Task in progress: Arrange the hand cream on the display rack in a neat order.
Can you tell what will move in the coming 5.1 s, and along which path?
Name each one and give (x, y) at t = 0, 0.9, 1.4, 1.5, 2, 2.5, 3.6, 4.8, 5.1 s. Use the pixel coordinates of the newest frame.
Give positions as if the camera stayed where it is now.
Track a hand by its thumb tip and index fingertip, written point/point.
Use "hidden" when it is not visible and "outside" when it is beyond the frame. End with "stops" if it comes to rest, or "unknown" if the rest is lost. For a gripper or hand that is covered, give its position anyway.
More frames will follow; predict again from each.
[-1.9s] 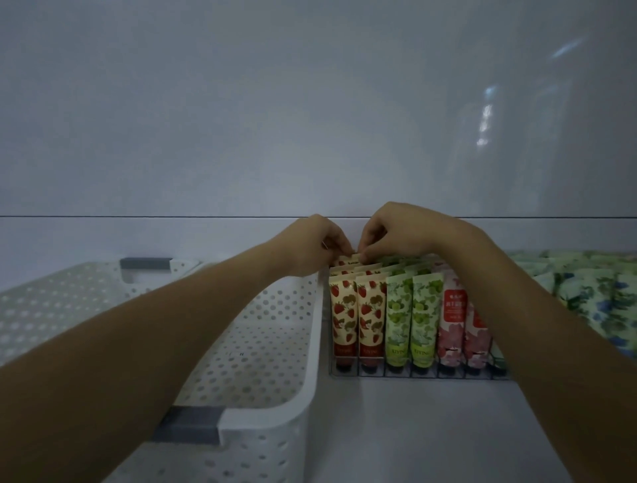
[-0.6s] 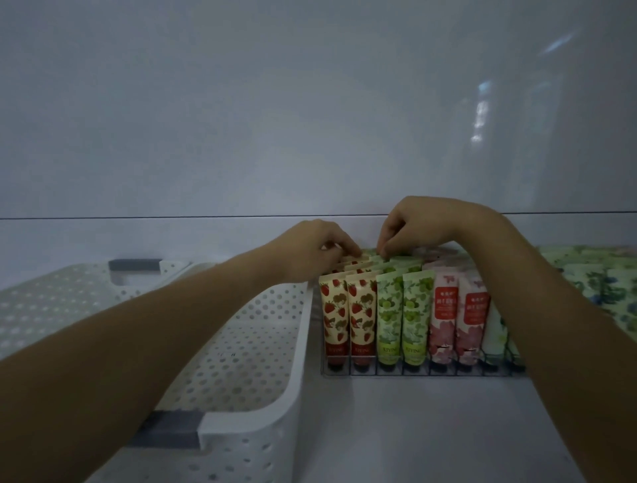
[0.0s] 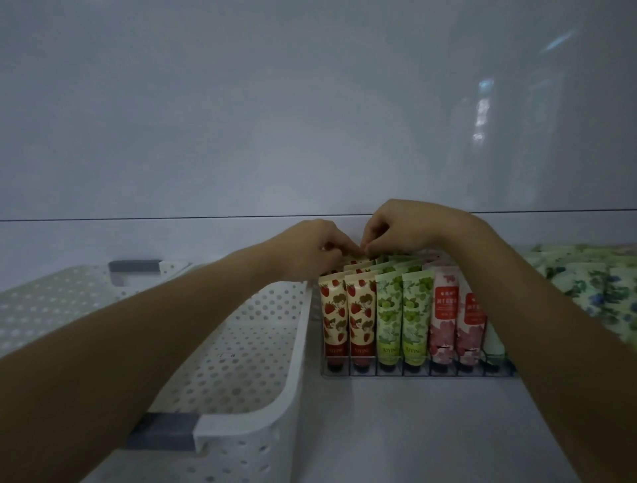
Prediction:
left hand: (339, 245)/(368, 251) (344, 247)/(361, 252) (336, 240)/(356, 247) (336, 241)/(356, 248) (336, 244)/(356, 249) (312, 228)/(329, 232) (314, 232)/(333, 234) (339, 236)/(354, 245) (346, 241)/(357, 250)
right hand: (358, 251)/(357, 257) (369, 257)/(364, 253) (396, 253)/(388, 252) (403, 257)/(393, 259) (398, 257)/(390, 258) (367, 225)/(358, 228) (364, 237)/(340, 245) (388, 239)/(368, 251) (387, 240)/(361, 251)

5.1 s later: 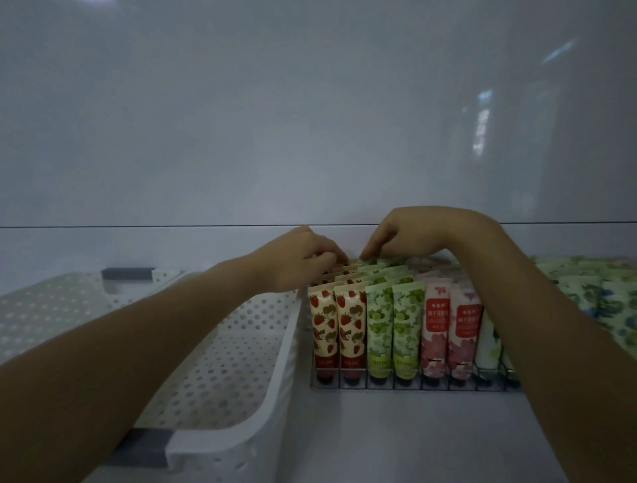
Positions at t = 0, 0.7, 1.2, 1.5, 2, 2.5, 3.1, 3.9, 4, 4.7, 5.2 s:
left hand: (338, 251)/(349, 260) (348, 250)/(361, 262) (346, 244)/(358, 260) (354, 232)/(333, 246) (385, 236)/(391, 244) (410, 270)/(431, 271) (404, 280)/(416, 271) (419, 260)/(424, 266) (413, 266)/(414, 269) (416, 257)/(421, 262) (414, 262)/(434, 268)
right hand: (379, 251)/(354, 261) (388, 250)/(374, 262) (376, 249)/(358, 261) (381, 200)/(358, 206) (443, 255)/(437, 258) (429, 276)/(414, 277) (433, 275)/(414, 281) (445, 251)/(436, 252) (436, 257)/(424, 260) (449, 272)/(443, 272) (447, 266)/(439, 273)

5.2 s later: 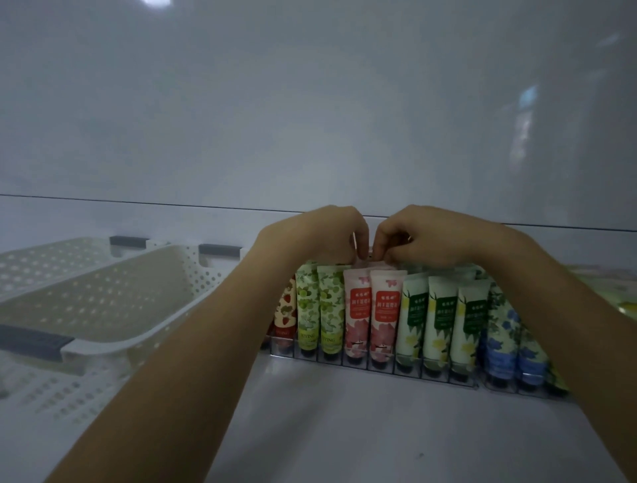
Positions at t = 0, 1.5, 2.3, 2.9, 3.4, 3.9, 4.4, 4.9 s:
left hand: (350, 249)/(369, 256) (333, 243)/(345, 247) (342, 253)/(344, 256) (326, 231)/(339, 240) (330, 234)/(344, 241) (351, 238)/(362, 249) (345, 241)/(344, 257) (344, 237)/(348, 251)
right hand: (379, 255)/(368, 261) (369, 238)/(352, 245) (379, 252)/(371, 255) (383, 229)/(358, 233) (378, 238)/(354, 238) (387, 242)/(374, 239) (397, 233)/(375, 243) (382, 243)/(355, 246)

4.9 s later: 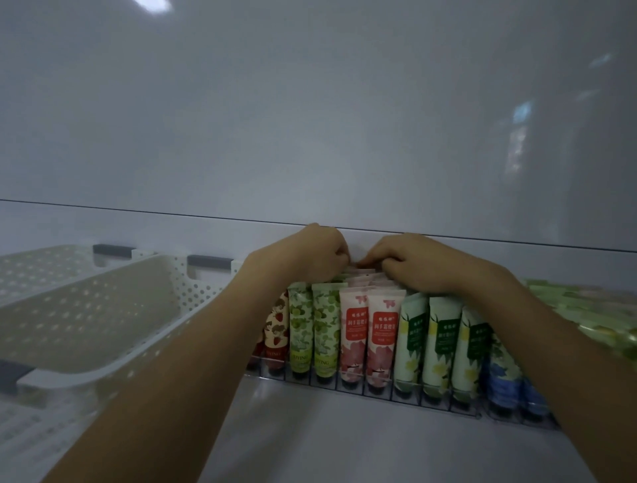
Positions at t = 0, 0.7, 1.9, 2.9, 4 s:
left hand: (341, 252)/(345, 266) (351, 249)/(357, 256) (414, 287)/(414, 288) (399, 266)/(407, 272) (401, 269)/(414, 275)
right hand: (380, 259)/(352, 261) (400, 253)/(379, 255) (432, 308)/(432, 297) (431, 270)/(428, 269) (435, 289)/(433, 288)

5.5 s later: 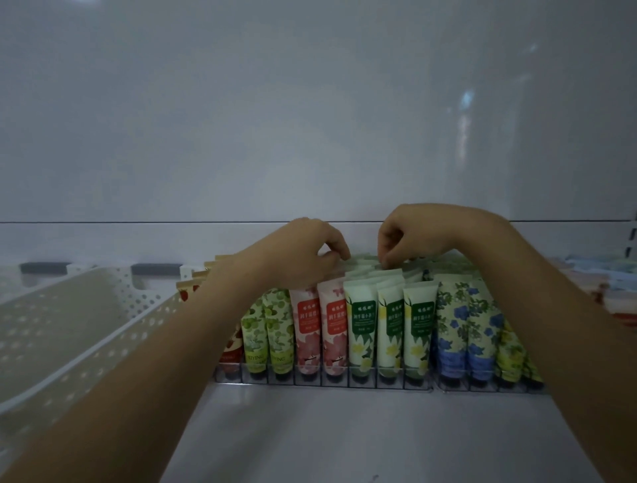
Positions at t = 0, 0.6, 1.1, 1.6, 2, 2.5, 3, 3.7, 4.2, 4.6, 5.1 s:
left hand: (341, 247)/(354, 251) (337, 252)/(349, 259) (329, 250)/(342, 260) (329, 251)/(343, 260) (343, 248)/(361, 254) (343, 252)/(358, 257) (321, 248)/(334, 252) (322, 249)/(334, 253) (323, 249)/(335, 251) (320, 248)/(332, 247) (327, 248)/(340, 248)
right hand: (376, 265)/(381, 266) (365, 250)/(362, 249) (354, 256)/(345, 259) (357, 250)/(348, 253) (399, 267)/(392, 263) (397, 266)/(391, 265) (375, 241)/(351, 249) (379, 254)/(365, 253) (379, 249)/(365, 258) (394, 253)/(385, 255) (388, 253)/(384, 252)

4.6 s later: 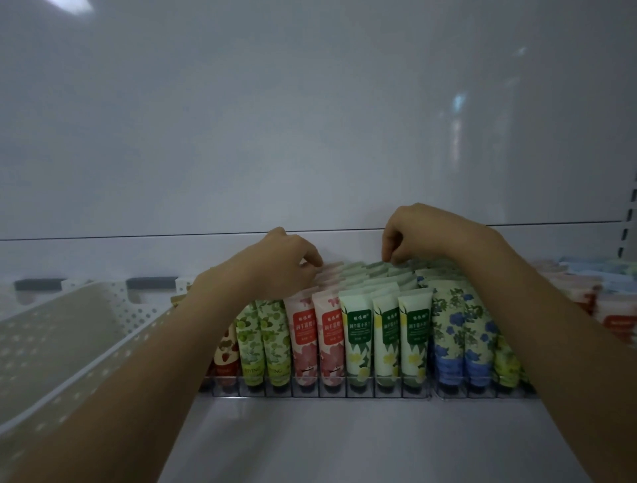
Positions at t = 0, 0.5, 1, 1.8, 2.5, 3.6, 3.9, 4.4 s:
left hand: (315, 257)/(327, 256) (321, 257)/(336, 256) (335, 260)/(357, 265) (301, 268)/(311, 273) (297, 256)/(311, 265) (284, 270)/(289, 276) (283, 269)/(289, 277) (266, 273)/(274, 276)
right hand: (389, 260)/(380, 262) (383, 260)/(379, 259) (364, 271)/(366, 271) (332, 264)/(324, 265) (338, 254)/(320, 264) (316, 251)/(293, 263) (318, 252)/(299, 264) (314, 254)/(294, 264)

